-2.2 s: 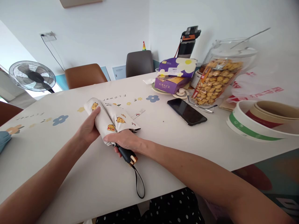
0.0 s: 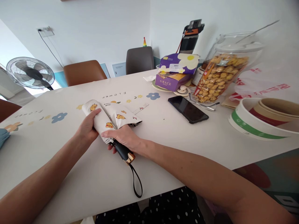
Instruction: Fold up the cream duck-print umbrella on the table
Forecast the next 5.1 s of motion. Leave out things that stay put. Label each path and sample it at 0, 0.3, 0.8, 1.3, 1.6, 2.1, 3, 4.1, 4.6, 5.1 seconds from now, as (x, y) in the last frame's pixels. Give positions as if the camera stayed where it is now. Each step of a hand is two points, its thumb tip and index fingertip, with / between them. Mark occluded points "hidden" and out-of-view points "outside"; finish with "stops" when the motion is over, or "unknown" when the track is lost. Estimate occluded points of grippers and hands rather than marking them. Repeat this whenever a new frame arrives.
cream duck-print umbrella: (109, 125) (109, 125) (110, 126) (110, 125) (110, 126) (110, 126) (110, 126) (109, 126) (109, 125) (118, 121)
left hand: (102, 110)/(104, 108) (102, 110)/(103, 108) (103, 110)/(105, 108) (103, 110)/(106, 109) (103, 110)/(107, 109) (103, 110)/(107, 109) (102, 110)/(107, 110) (100, 109)/(105, 107) (100, 108)/(103, 104) (109, 106)/(109, 107)
right hand: (102, 135)/(106, 134) (101, 135)/(106, 135) (101, 137)/(108, 136) (101, 136)/(109, 135) (101, 136)/(109, 135) (101, 137)/(108, 136) (100, 137)/(109, 136) (100, 139)/(108, 140) (99, 137)/(105, 136) (104, 127)/(109, 130)

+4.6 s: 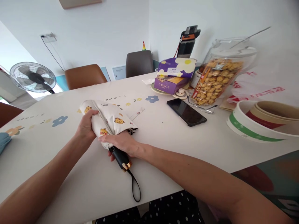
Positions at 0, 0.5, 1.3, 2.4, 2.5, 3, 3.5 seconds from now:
cream duck-print umbrella: (108, 129) (117, 124) (117, 126) (116, 120) stops
left hand: (100, 111)/(103, 108) (108, 110)/(109, 110) (140, 118)/(141, 118) (85, 120)/(86, 119) (84, 123)/(84, 124) (87, 127)/(91, 127) (108, 106)/(107, 104)
right hand: (98, 141)/(105, 139) (103, 131)/(108, 134) (106, 134)/(108, 134) (109, 120)/(111, 128) (115, 114)/(112, 127) (109, 125)/(115, 129) (106, 132)/(112, 138)

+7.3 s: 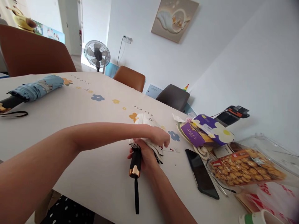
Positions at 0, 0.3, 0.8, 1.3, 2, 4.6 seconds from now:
cream duck-print umbrella: (143, 141) (143, 141) (143, 135) (139, 130) (142, 128) (141, 126)
left hand: (160, 144)/(166, 148) (157, 146)/(163, 145) (140, 114)/(145, 115) (112, 121)/(117, 121) (112, 122)/(114, 124) unknown
right hand: (135, 137)/(133, 142) (135, 137)/(133, 142) (134, 136)/(132, 141) (143, 131)/(136, 134) (140, 134)/(142, 137) (136, 135)/(133, 141)

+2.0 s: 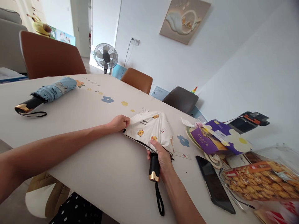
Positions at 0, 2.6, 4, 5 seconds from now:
right hand: (151, 139)/(152, 141) (147, 140)/(144, 146) (148, 144)/(146, 146) (157, 135)/(150, 138)

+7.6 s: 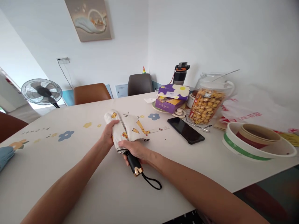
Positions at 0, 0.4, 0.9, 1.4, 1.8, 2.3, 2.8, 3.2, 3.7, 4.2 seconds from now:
cream duck-print umbrella: (124, 134) (123, 133) (130, 133) (128, 134) (134, 133) (132, 135) (128, 130) (128, 129) (127, 132) (127, 132)
left hand: (119, 120)/(123, 120) (118, 120)/(125, 122) (129, 124)/(128, 126) (126, 125)/(129, 129) (130, 122)/(132, 117) (146, 124)/(150, 127) (95, 134)/(99, 131) (98, 144)/(99, 140) (88, 141)/(91, 139) (124, 121)/(121, 120)
right hand: (118, 144)/(120, 149) (117, 140)/(116, 141) (121, 144)/(123, 143) (117, 142)/(117, 144) (121, 141)/(121, 141) (120, 142)/(122, 143) (120, 141)/(122, 142) (124, 133)/(125, 141) (122, 144)/(126, 144) (120, 150)/(122, 147)

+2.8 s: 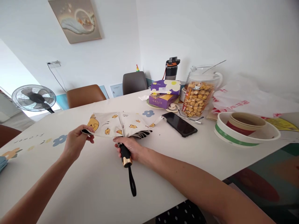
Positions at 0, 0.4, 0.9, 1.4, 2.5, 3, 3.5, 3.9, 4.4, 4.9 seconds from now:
cream duck-print umbrella: (121, 129) (122, 128) (120, 130) (120, 130) (117, 135) (113, 139) (121, 137) (121, 136) (120, 134) (114, 136)
left hand: (88, 136)/(93, 131) (94, 145)/(94, 141) (83, 143)/(86, 141) (116, 120)/(115, 119) (110, 120)/(113, 121) (102, 121)/(103, 121) (107, 122)/(100, 117) (134, 130)/(140, 130) (105, 118)/(106, 117) unknown
right hand: (114, 140)/(116, 141) (117, 132)/(119, 140) (116, 143)/(120, 143) (114, 148)/(115, 146) (109, 148)/(113, 148) (105, 150)/(105, 149) (109, 148)/(112, 147) (109, 148)/(112, 147) (108, 147)/(111, 147) (108, 145)/(113, 148)

